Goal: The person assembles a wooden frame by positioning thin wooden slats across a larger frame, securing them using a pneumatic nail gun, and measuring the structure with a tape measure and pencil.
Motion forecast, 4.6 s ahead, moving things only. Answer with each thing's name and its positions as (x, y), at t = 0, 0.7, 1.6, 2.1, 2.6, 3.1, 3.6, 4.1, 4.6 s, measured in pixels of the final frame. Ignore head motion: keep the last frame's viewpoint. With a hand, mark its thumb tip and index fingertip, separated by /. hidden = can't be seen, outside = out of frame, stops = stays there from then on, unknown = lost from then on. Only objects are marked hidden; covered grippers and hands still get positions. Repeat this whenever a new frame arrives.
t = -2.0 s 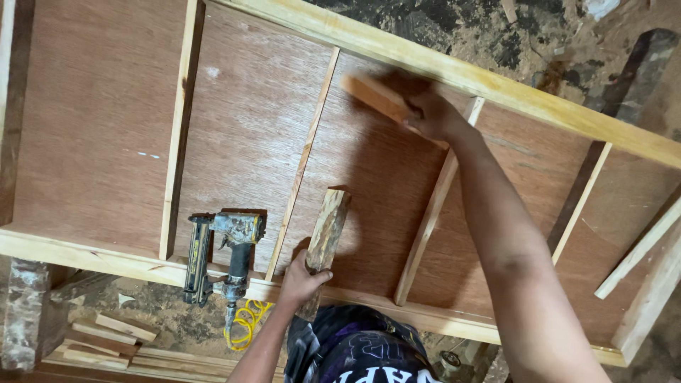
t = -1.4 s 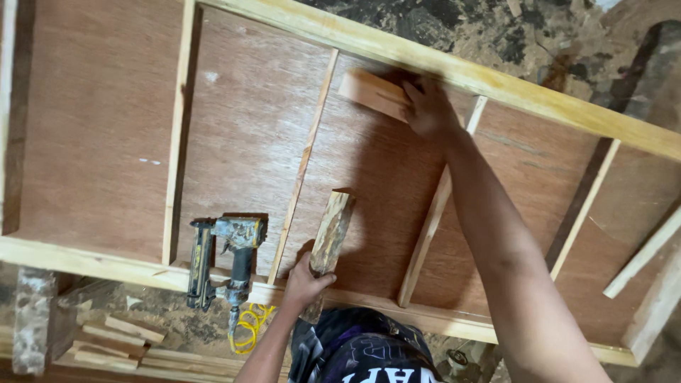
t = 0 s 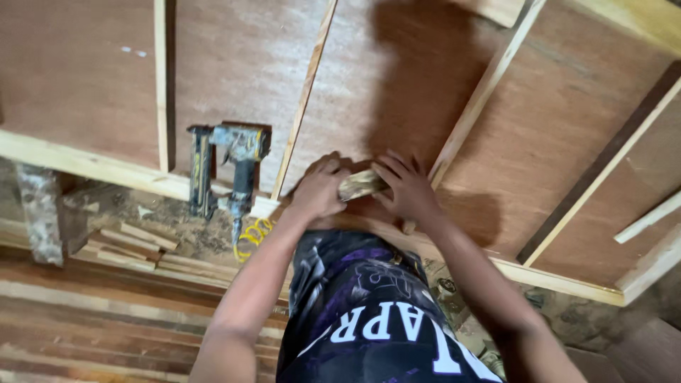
wooden block with weathered side: (362, 184) (350, 204) (357, 189) (361, 181) (350, 204) stops
thin pale wooden slat: (478, 101) (478, 101) (478, 101) (478, 101) (478, 101) (478, 101) (478, 101) (456, 130) (464, 132)
left hand: (340, 203)/(349, 174) (320, 209)/(328, 182) (326, 196)/(333, 176) (327, 192)/(337, 163) (317, 206)/(326, 184) (313, 205)/(324, 186) (300, 196)/(303, 171) (299, 181)/(292, 160) (305, 152)/(300, 120)
right hand: (376, 196)/(375, 164) (377, 225)/(380, 199) (391, 212)/(392, 190) (387, 211)/(399, 180) (381, 226)/(385, 204) (381, 228)/(385, 205) (403, 218)/(414, 208) (414, 207)/(424, 194) (419, 199)/(436, 180)

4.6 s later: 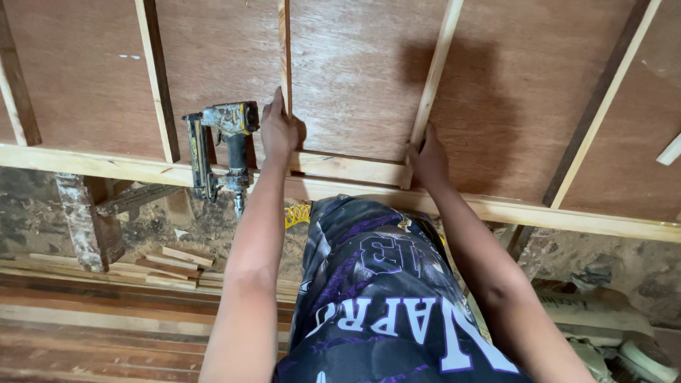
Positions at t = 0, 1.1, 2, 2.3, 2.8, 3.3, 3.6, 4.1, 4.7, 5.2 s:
wooden block with weathered side: (347, 168) (347, 168) (347, 168) (347, 168) (348, 168) (345, 169) (346, 167) (333, 165) (333, 165) hidden
thin reddish wooden slat: (285, 55) (292, 59) (292, 70) (290, 69) (290, 64) (290, 64) (290, 64) (290, 64) (290, 64) hidden
yellow coiled air hose: (297, 215) (297, 215) (297, 215) (297, 215) (297, 215) (297, 215) (297, 215) (297, 215) (309, 261) (313, 291)
left hand: (289, 119)/(277, 87) (293, 120)/(281, 85) (296, 123)/(282, 91) (292, 156)/(281, 122) (296, 173)/(295, 143) (295, 174)/(294, 144) (292, 174)/(293, 145) (309, 204)/(283, 182) (336, 300)/(338, 300) (351, 328)/(348, 329)
right hand: (408, 144)/(424, 122) (408, 142)/(425, 115) (410, 146)/(425, 122) (408, 165)/(425, 139) (398, 189)/(404, 162) (398, 188)/(402, 162) (399, 189)/(403, 164) (395, 187)/(402, 159) (339, 224)/(328, 206) (304, 324)/(295, 318)

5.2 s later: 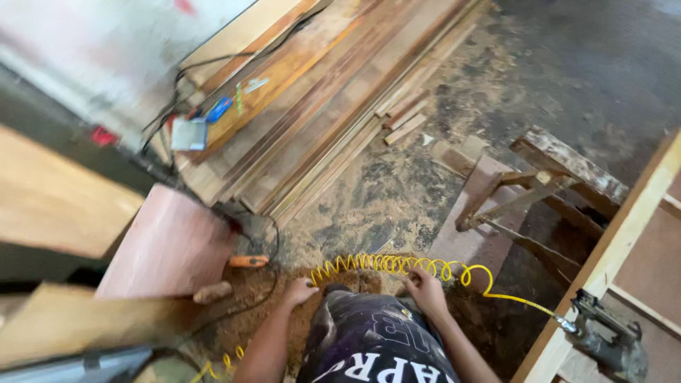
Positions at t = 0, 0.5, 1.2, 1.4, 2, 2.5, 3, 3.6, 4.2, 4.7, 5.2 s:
yellow coiled air hose: (372, 263) (349, 250) hidden hidden hidden hidden hidden hidden hidden hidden hidden
left hand: (322, 281)/(315, 271) (324, 241)/(319, 244) (461, 74)/(457, 74) (511, 44)/(509, 44) outside outside outside outside outside outside outside
right hand: (405, 280)/(410, 270) (393, 197)/(393, 191) (531, 74)/(532, 74) (552, 60)/(554, 63) outside outside outside outside outside outside outside

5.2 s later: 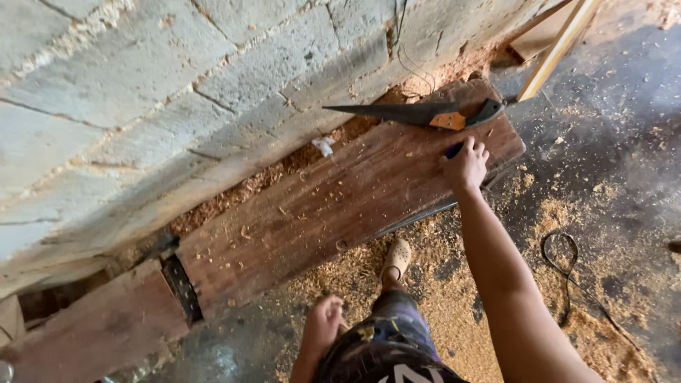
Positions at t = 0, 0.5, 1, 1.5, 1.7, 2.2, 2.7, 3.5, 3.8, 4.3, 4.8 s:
blue and black tape measure: (454, 151) (341, 308) outside outside outside outside outside outside outside outside outside
left hand: (338, 307)/(340, 304) (344, 331)/(319, 295) outside outside outside outside outside outside outside outside outside
right hand: (442, 161)/(467, 143) (345, 278)/(333, 288) outside outside outside outside outside outside outside outside outside

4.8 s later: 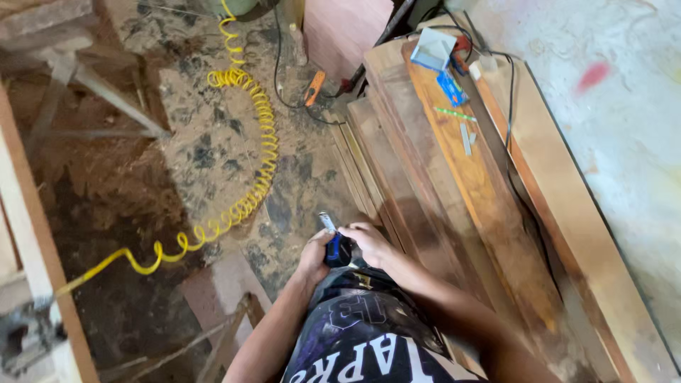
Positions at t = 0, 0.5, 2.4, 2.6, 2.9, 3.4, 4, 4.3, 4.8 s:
blue and black tape measure: (337, 250) (309, 179) (107, 224) (80, 203) (34, 170) (24, 168) (31, 170) (36, 192) (54, 228)
green pencil: (455, 114) (455, 114) hidden outside outside (21, 4) outside outside outside
left hand: (332, 233)/(340, 230) (303, 166)/(308, 166) (99, 206)/(109, 211) (75, 188)/(85, 194) (23, 155)/(38, 163) (15, 153)/(30, 161) (22, 155)/(35, 166) (24, 177)/(34, 186) (39, 216)/(48, 220)
right hand: (341, 229)/(341, 235) (437, 86)/(439, 86) unknown

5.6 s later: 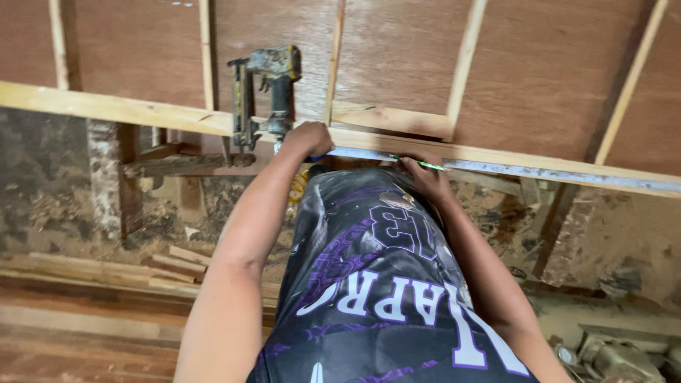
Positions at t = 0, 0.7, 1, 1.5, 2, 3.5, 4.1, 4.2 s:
green pencil: (421, 164) (375, 153) (372, 154) (373, 151) (393, 117) (378, 150) stops
right hand: (405, 159)/(399, 156) (359, 150)/(358, 143) (358, 150)/(357, 142) (359, 148)/(358, 143) (393, 137)/(396, 127) (362, 145)/(360, 142) stops

